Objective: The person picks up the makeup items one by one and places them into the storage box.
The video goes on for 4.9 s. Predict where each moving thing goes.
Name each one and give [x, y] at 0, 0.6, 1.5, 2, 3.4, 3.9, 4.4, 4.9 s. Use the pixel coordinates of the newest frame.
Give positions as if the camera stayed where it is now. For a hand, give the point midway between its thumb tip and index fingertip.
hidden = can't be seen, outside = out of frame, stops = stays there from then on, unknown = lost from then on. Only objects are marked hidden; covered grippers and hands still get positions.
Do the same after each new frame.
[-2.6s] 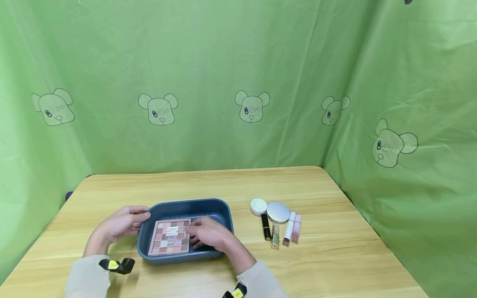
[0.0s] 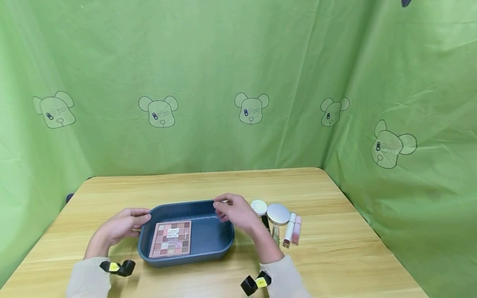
pink lip gloss tube: [297, 230] [297, 230] [297, 230] hidden hidden [304, 228] [306, 230] [309, 233]
right hand: [226, 202] [245, 192] [268, 188] [279, 190] [285, 210] stops

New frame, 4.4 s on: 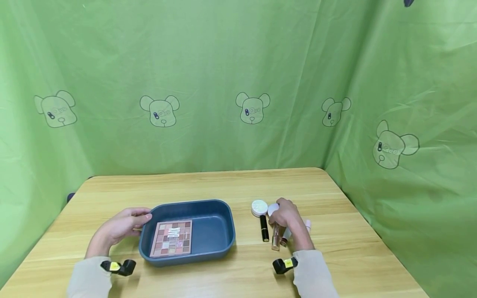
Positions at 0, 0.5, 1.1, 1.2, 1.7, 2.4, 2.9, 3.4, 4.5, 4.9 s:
large round silver compact: [277, 213] [277, 211] [278, 204] [277, 203] [269, 199] [254, 199] [244, 200] [230, 205] [206, 226] [205, 234]
right hand: [286, 210] [285, 209] [288, 202] [287, 200] [277, 196] [262, 197] [252, 198] [238, 203] [214, 225] [213, 233]

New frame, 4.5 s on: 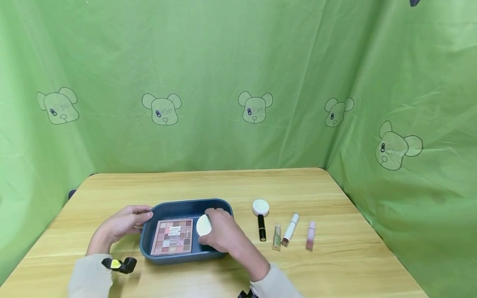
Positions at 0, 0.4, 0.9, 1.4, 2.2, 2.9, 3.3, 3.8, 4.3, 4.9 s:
large round silver compact: [207, 225] [206, 233] [207, 236] [207, 238] [208, 240] stops
right hand: [215, 225] [214, 232] [214, 237] [214, 239] [215, 239] [215, 234] [215, 233] [215, 222] [216, 216] [218, 211]

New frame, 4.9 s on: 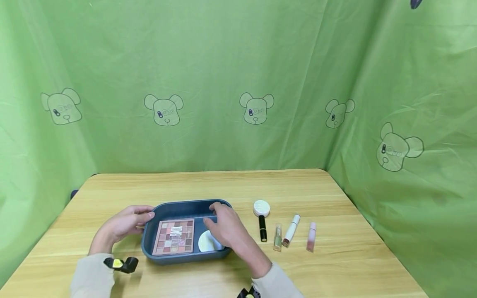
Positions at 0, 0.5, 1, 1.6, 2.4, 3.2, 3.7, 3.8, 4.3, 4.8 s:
right hand: [220, 211] [224, 203] [236, 194] [254, 187] [266, 189] [269, 197] [269, 201] stops

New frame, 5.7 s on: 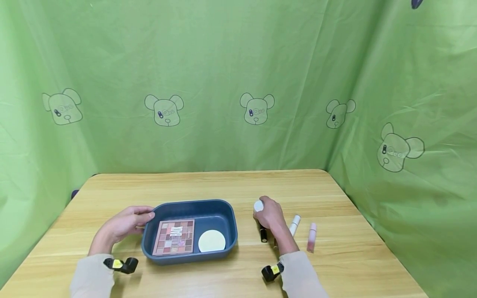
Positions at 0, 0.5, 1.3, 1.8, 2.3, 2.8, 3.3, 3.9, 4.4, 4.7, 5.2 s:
small round white powder jar: [261, 207] [261, 206] [261, 203] [260, 202] [258, 202] [258, 202] [255, 200] [248, 200] [241, 200] [237, 202] [233, 202]
right hand: [270, 205] [270, 204] [270, 200] [269, 199] [268, 201] [268, 200] [265, 197] [257, 195] [250, 196] [246, 198] [241, 199]

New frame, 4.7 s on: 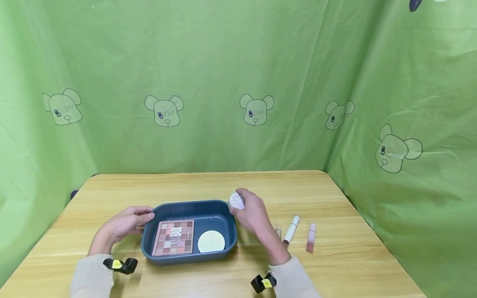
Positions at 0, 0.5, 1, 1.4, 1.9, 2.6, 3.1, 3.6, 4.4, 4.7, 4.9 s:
small round white powder jar: [236, 202] [232, 203] [225, 206] [220, 209] [215, 213] [212, 217] stops
right hand: [246, 199] [240, 200] [234, 202] [229, 205] [224, 210] [221, 213] [221, 214] stops

